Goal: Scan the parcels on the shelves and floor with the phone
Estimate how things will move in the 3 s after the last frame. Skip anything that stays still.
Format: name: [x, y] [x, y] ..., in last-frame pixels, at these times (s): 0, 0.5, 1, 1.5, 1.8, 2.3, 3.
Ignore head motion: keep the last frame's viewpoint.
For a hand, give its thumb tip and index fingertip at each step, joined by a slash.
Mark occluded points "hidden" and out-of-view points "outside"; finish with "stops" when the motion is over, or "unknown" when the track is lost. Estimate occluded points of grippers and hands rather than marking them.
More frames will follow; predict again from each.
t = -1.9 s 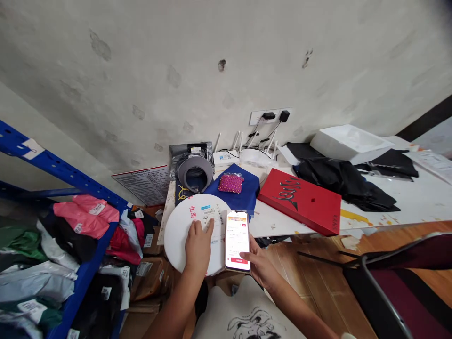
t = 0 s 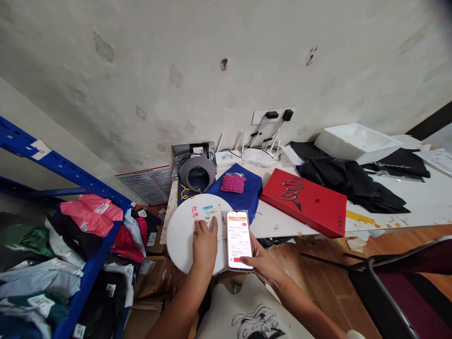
smartphone: [239, 240] [240, 242] [235, 253] stops
left hand: [207, 231]/[213, 217] [202, 234]/[209, 220] [242, 232]/[228, 217] [242, 230]/[232, 216] [242, 229]/[232, 216] [236, 226]/[233, 219] [231, 223]/[233, 218]
right hand: [240, 260]/[238, 227] [245, 247]/[240, 228] [249, 239]/[232, 235] [251, 238]/[236, 234] [251, 240]/[237, 234] [251, 240]/[237, 232] [250, 241]/[235, 235]

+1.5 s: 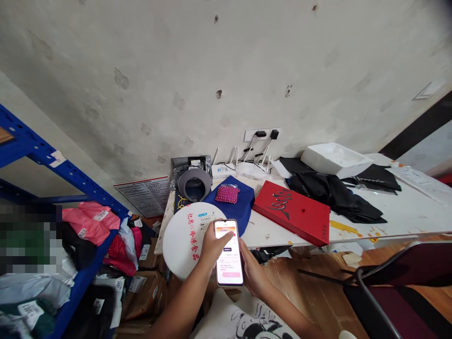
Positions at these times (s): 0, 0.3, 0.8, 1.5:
left hand: [233, 233]/[224, 221] [233, 232]/[225, 221] [227, 229]/[225, 223] [222, 225]/[226, 222]

